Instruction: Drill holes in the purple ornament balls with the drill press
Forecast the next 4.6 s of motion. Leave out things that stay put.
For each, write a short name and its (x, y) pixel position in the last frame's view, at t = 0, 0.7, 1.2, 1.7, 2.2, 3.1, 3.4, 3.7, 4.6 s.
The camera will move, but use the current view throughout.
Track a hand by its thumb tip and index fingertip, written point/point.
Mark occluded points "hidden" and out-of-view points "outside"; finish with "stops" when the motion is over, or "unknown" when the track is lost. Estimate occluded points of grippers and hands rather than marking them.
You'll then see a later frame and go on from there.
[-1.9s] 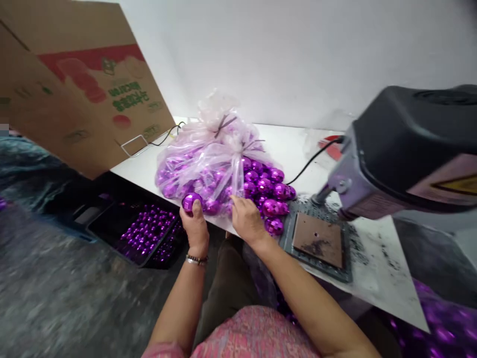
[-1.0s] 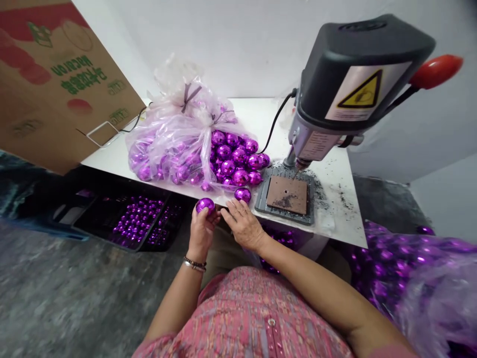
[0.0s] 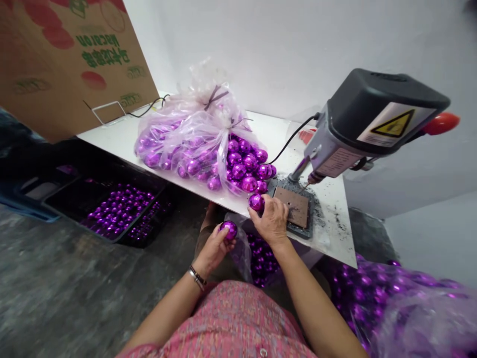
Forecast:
purple ornament ball: (229, 231) (238, 221) (246, 219) (265, 239) (278, 280) (259, 265) (255, 263) stops
purple ornament ball: (256, 203) (259, 153) (266, 170) stops
left hand: (232, 226)/(230, 223) (240, 216)/(237, 213) (252, 228)/(244, 209) (274, 257)/(267, 227) (284, 283)/(276, 263) (265, 270)/(261, 253) (263, 268)/(259, 253) stops
right hand: (250, 207)/(263, 195) (251, 156)/(265, 145) (270, 233)/(271, 225) (273, 242)/(270, 232) (409, 141)/(392, 144) (377, 145)/(363, 151) (304, 183)/(303, 182) (299, 186)/(301, 186) (318, 215)/(324, 213)

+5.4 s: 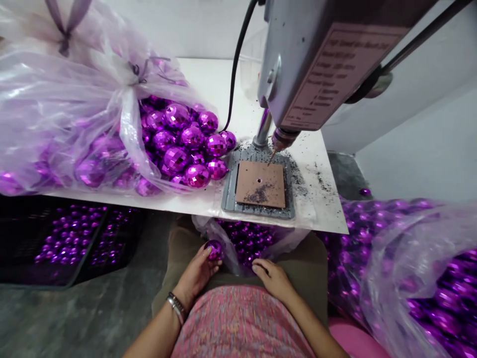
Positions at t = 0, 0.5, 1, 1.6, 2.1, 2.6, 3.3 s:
right hand: (252, 266)/(254, 263) (252, 266)/(255, 262) (272, 232)/(275, 210) (272, 256)/(273, 237) (238, 225)/(240, 196) (267, 206)/(262, 184) (264, 179)/(267, 157)

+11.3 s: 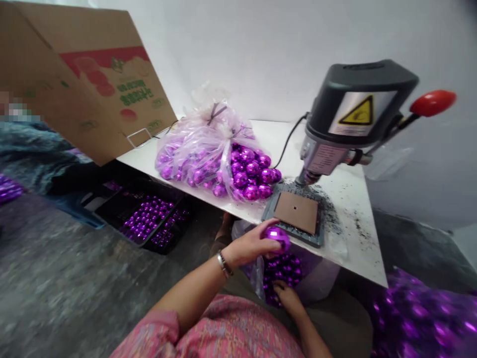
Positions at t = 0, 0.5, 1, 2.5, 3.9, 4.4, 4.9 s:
purple ornament ball: (277, 241) (263, 267) (266, 270) (296, 197) (302, 202) (293, 193) (297, 196)
left hand: (285, 244)/(281, 222) (271, 281)/(271, 274) (271, 288)/(272, 261) (300, 209)/(299, 191) (306, 216)/(305, 194) (302, 198)/(300, 193) (304, 203)/(301, 196)

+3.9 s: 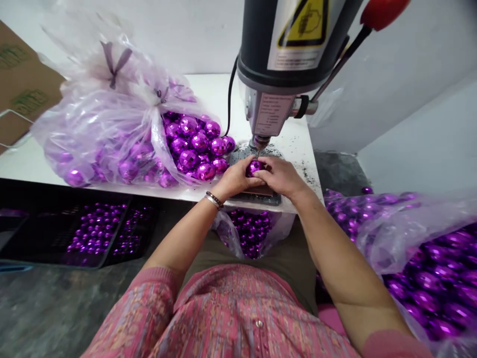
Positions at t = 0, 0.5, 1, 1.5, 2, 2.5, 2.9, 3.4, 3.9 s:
purple ornament ball: (256, 169) (246, 162) (250, 164) (253, 168) (254, 166) (253, 169) stops
left hand: (262, 182)/(258, 159) (254, 166)/(253, 160) (257, 170)/(254, 162) (259, 177)/(257, 162) (262, 177)/(258, 164) stops
right hand: (249, 168)/(256, 162) (275, 160)/(275, 158) (306, 169)/(299, 172) (254, 168)/(257, 161) (259, 163)/(261, 164) (348, 62)/(335, 78) (329, 38)/(321, 65) (321, 52)/(322, 65) (328, 49)/(329, 69)

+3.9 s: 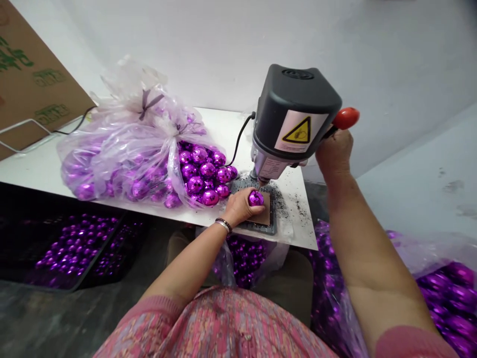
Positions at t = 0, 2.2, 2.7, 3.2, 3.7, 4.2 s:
drill press lever with red knob: (345, 118) (345, 118) (344, 121) (337, 140) (325, 170) (320, 187)

